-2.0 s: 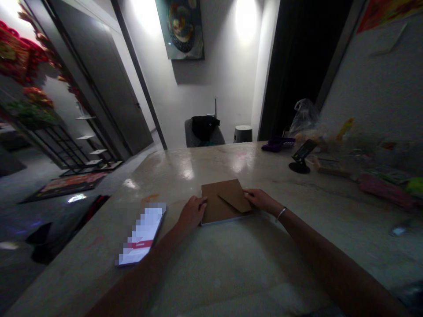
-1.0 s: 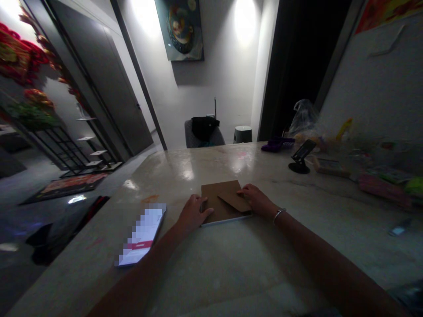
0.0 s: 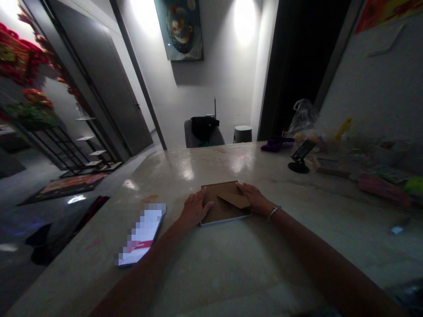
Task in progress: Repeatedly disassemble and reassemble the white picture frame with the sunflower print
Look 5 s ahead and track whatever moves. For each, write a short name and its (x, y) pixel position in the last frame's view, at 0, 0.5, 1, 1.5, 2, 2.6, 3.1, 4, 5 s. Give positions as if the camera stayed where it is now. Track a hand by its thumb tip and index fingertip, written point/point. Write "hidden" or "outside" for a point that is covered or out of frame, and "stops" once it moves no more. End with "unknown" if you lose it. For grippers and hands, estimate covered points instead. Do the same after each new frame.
white picture frame: (226, 219) (226, 219) (226, 219) (225, 219) (222, 220) (228, 195) (224, 198) (226, 204) (226, 204)
left hand: (212, 202)/(206, 189) (209, 200)/(205, 189) (199, 193)/(190, 175) (205, 203)/(204, 183) (202, 197)/(202, 201) (205, 198)/(205, 192) (202, 208)/(206, 196) (198, 189)/(205, 205) (207, 198)/(207, 201)
right hand: (242, 202)/(237, 184) (240, 193)/(236, 183) (244, 188)/(247, 167) (239, 196)/(235, 178) (230, 210)/(226, 194) (232, 201)/(227, 192) (240, 198)/(236, 197) (253, 177)/(252, 196) (243, 189)/(246, 196)

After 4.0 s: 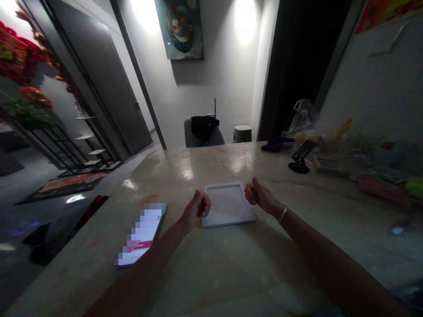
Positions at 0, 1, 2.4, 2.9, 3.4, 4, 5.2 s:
white picture frame: (227, 204) (227, 204) (219, 219) (217, 227) (224, 229) (226, 242) (228, 243)
brown backing board with stand: hidden hidden (217, 200) (216, 208) (222, 208) (225, 216) (226, 216)
left hand: (199, 189)/(206, 205) (207, 198)/(208, 201) (211, 200)/(221, 200) (199, 194)/(209, 197) (202, 196)/(205, 191) stops
right hand: (254, 177)/(253, 196) (244, 189)/(247, 196) (235, 199)/(226, 193) (232, 212)/(226, 197) (237, 195)/(236, 188) (241, 187)/(239, 185) (241, 188)/(238, 183)

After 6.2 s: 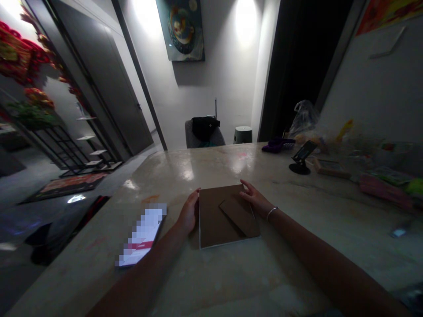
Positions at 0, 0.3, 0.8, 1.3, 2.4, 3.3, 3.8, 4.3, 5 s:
white picture frame: (228, 240) (224, 233) (229, 221) (227, 213) (228, 208) (224, 210) (226, 208) (222, 209) (221, 210)
brown backing board with stand: (226, 214) (223, 208) (229, 198) (225, 193) (225, 189) (223, 189) (247, 173) (250, 176) (255, 181)
left hand: (200, 194)/(203, 190) (202, 196)/(200, 189) (212, 204)/(213, 195) (206, 198)/(212, 194) (209, 200)/(211, 196) (208, 199)/(215, 196) (207, 201)/(212, 194) (204, 203)/(201, 192) (199, 198)/(200, 195)
right hand: (240, 192)/(240, 181) (240, 194)/(237, 185) (246, 187)/(244, 182) (244, 188)/(237, 185) (246, 186)/(242, 183) (238, 197)/(234, 190) (252, 185)/(248, 181) unknown

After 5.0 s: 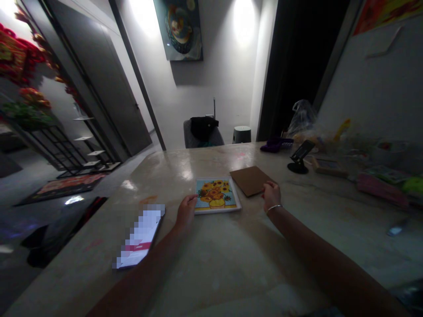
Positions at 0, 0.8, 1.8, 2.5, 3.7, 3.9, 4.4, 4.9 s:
sunflower print: (215, 195) (217, 197) (217, 197) (218, 194) (223, 188) (221, 187) (216, 188) (220, 194)
left hand: (196, 198)/(198, 196) (201, 203)/(201, 197) (209, 208)/(206, 198) (216, 211)/(209, 197) (205, 200)/(204, 191) (208, 201)/(206, 191) (204, 199)/(200, 188) (204, 200)/(202, 189)
right hand: (264, 185)/(266, 182) (237, 199)/(234, 194) (234, 203)/(232, 194) (228, 212)/(228, 194) (242, 189)/(240, 186) (237, 192)/(238, 189) (232, 196)/(231, 191) (240, 193)/(240, 190)

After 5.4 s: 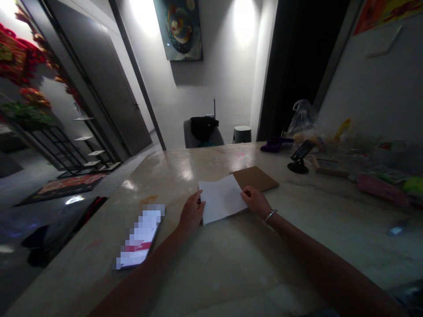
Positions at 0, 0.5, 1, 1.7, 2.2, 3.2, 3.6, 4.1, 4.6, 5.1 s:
left hand: (203, 202)/(202, 190) (199, 199)/(200, 192) (204, 202)/(203, 196) (206, 204)/(203, 197) (207, 205)/(204, 197) (210, 217)/(201, 194) (210, 218)/(202, 194) (207, 206)/(198, 192) (207, 208)/(198, 195) unknown
right hand: (242, 193)/(242, 196) (240, 194)/(238, 194) (240, 195)/(237, 197) (240, 196)/(238, 197) (240, 196)/(237, 197) (239, 201)/(237, 196) (241, 206)/(238, 197) (250, 187)/(249, 185) (264, 182)/(270, 177) (258, 179)/(257, 181)

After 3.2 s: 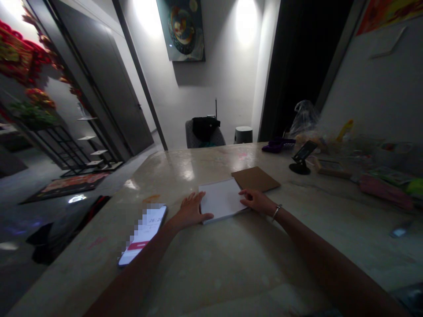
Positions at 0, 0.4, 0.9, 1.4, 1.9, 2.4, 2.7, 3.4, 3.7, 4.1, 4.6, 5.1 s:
brown backing board with stand: (256, 180) (256, 180) (256, 180) (252, 181) (255, 176) (237, 173) (225, 188) (226, 189) (223, 195) (225, 199) stops
left hand: (212, 217)/(203, 193) (212, 217)/(204, 194) (210, 206)/(201, 192) (209, 207)/(200, 195) unknown
right hand: (241, 201)/(239, 196) (243, 206)/(240, 197) (252, 187)/(251, 185) (266, 182)/(272, 178) (260, 180)/(259, 181) (244, 188)/(241, 179) (238, 197)/(235, 188) (245, 192)/(244, 185) (245, 196)/(240, 187) (245, 201)/(240, 193) (243, 198)/(237, 188) (245, 212)/(238, 192)

